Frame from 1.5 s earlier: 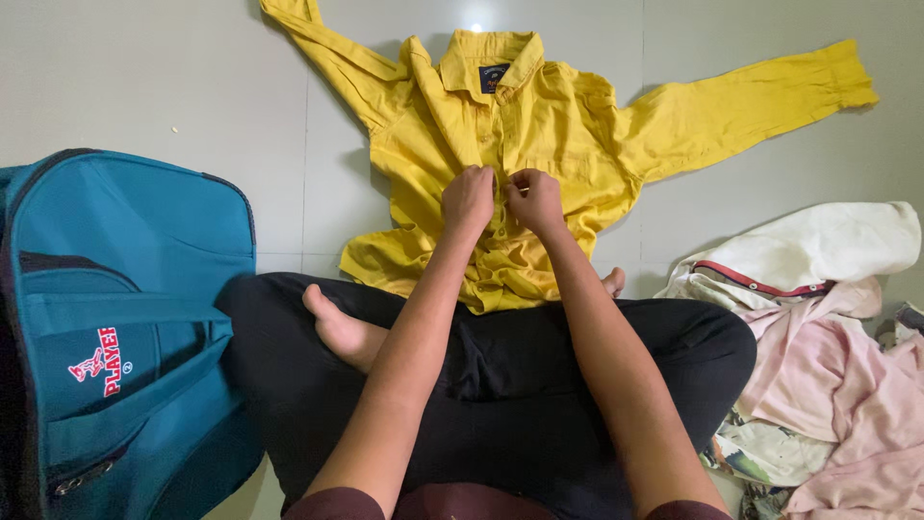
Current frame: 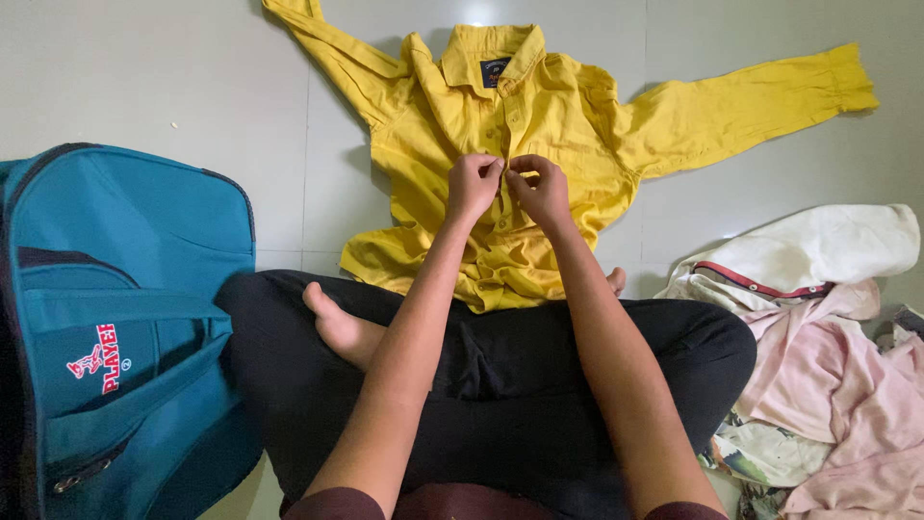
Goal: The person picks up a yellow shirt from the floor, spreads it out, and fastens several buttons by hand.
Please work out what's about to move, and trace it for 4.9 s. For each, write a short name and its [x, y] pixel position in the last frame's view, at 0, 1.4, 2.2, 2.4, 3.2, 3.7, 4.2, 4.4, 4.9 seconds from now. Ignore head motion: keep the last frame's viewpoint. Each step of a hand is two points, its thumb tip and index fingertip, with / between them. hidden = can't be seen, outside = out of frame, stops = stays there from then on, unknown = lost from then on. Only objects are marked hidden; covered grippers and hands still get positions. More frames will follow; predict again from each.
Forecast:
left hand: [503, 160]/[501, 163] [502, 164]/[500, 158] [502, 166]/[498, 156] [501, 165]/[498, 156] [505, 172]/[501, 164] [506, 186]/[504, 162] [495, 210]/[504, 186] [492, 231]/[501, 194] [504, 221]/[497, 215]

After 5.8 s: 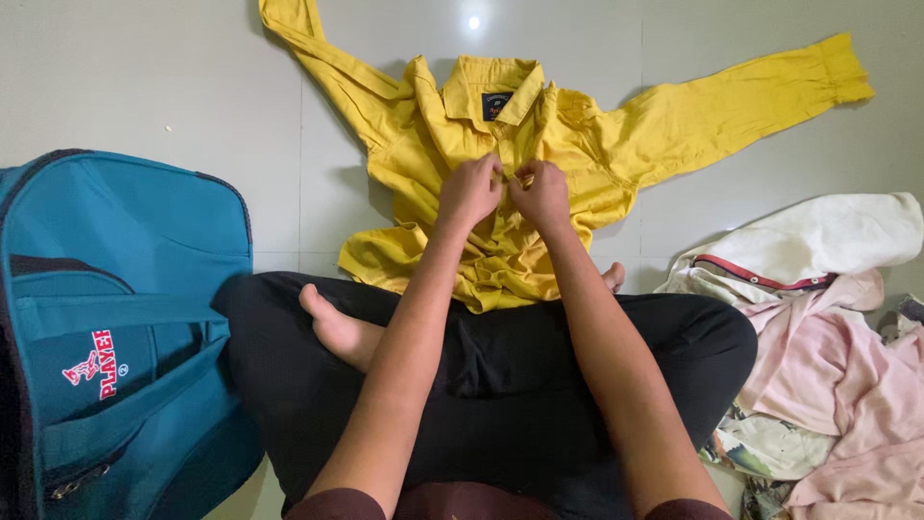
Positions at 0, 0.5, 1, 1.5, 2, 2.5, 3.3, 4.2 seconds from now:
left hand: [496, 190]/[496, 180] [487, 186]/[492, 166] [481, 171]/[481, 167] [482, 166]/[484, 162] [497, 156]/[495, 156] [500, 157]/[498, 154] [500, 160]/[500, 153] [509, 151]/[501, 156]
right hand: [514, 182]/[522, 176] [502, 183]/[518, 171] [514, 173]/[520, 167] [510, 168]/[514, 165] stops

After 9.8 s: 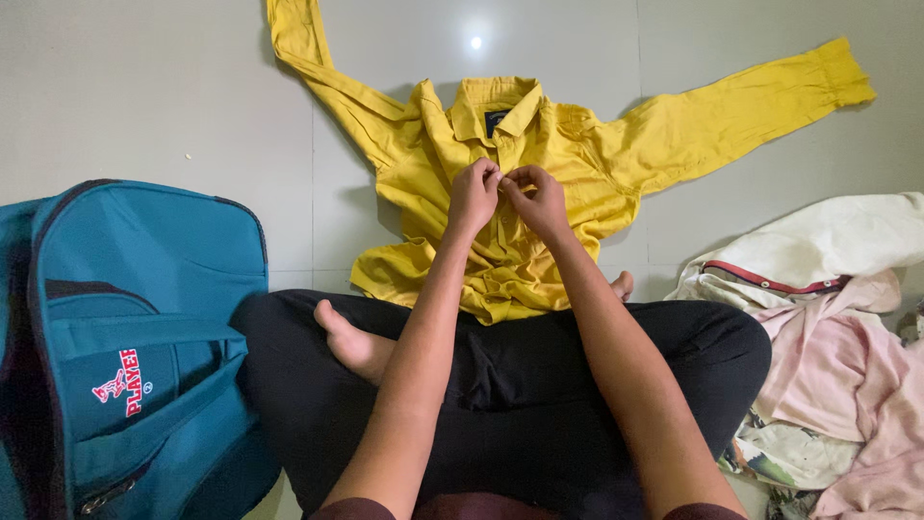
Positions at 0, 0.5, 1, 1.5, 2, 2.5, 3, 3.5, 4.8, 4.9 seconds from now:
left hand: [499, 172]/[494, 172] [500, 175]/[497, 173] [499, 172]/[495, 172] [500, 175]/[486, 166] [492, 171]/[483, 167] [493, 182]/[505, 170] [494, 166]/[491, 163] [489, 177]/[472, 153] [498, 181]/[495, 174] [494, 182]/[497, 173]
right hand: [507, 181]/[511, 178] [507, 182]/[511, 181] [505, 187]/[508, 185] [501, 199]/[502, 194] [499, 196]/[500, 191] [531, 181]/[533, 146] [530, 185]/[530, 170] [528, 177]/[528, 166] [517, 174]/[513, 166] [513, 176]/[509, 167]

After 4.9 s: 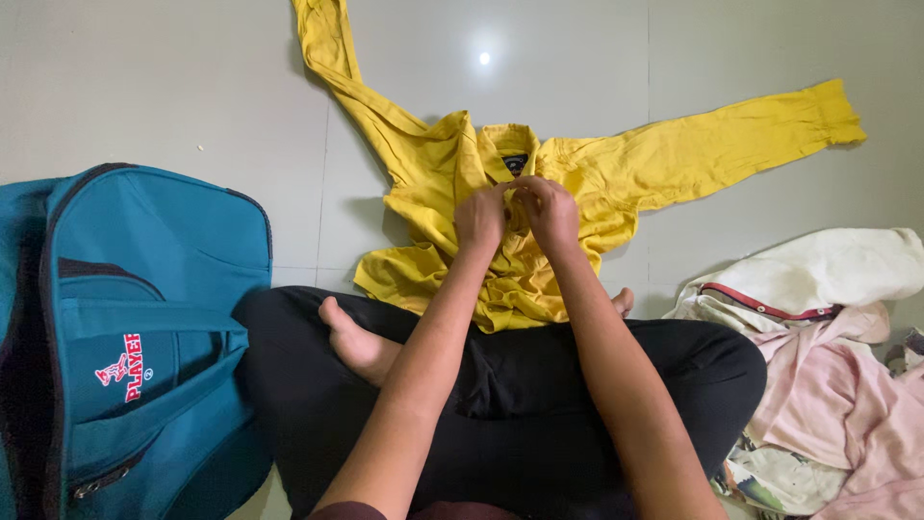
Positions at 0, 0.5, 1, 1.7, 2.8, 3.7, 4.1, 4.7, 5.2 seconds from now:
left hand: [502, 195]/[506, 186] [499, 197]/[503, 185] [506, 187]/[512, 176] [513, 181]/[515, 176] [523, 183]/[518, 176] [519, 191]/[517, 181] [523, 186]/[520, 183] [518, 180]/[516, 177] [515, 183]/[517, 175]

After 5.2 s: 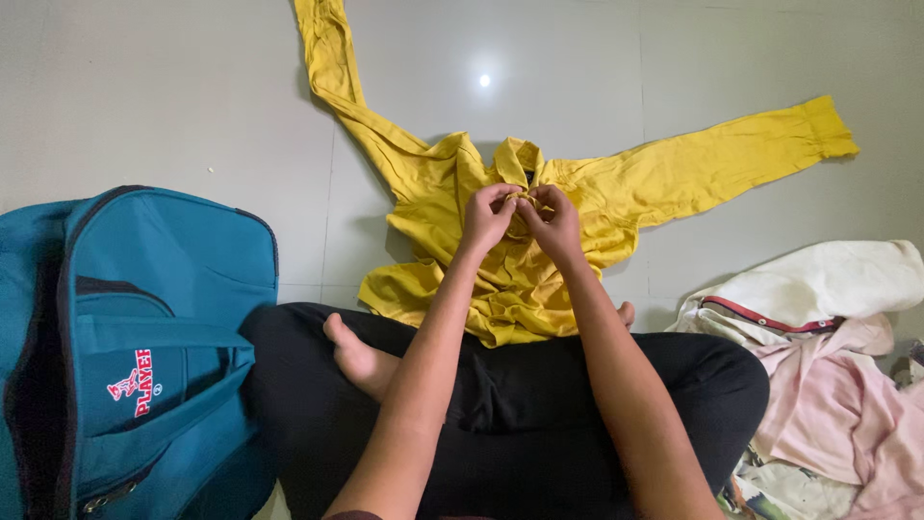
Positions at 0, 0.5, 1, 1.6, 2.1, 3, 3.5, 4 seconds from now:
yellow long-sleeved shirt: [518, 238] [518, 236] [519, 237] [519, 237] [518, 237] [512, 208] [494, 133] [486, 144]
left hand: [516, 196]/[518, 188] [515, 198]/[516, 190] [516, 198]/[519, 190] [524, 196]/[523, 190] [495, 180]/[491, 180] [453, 146]/[420, 117] [438, 44]/[405, 25] [411, 42]/[393, 23]
right hand: [522, 199]/[530, 198] [523, 200]/[529, 196] [525, 197]/[531, 195] [530, 197]/[533, 194] [581, 178]/[579, 173] [545, 179]/[598, 152] [527, 51]/[564, 32] [525, 44]/[554, 22]

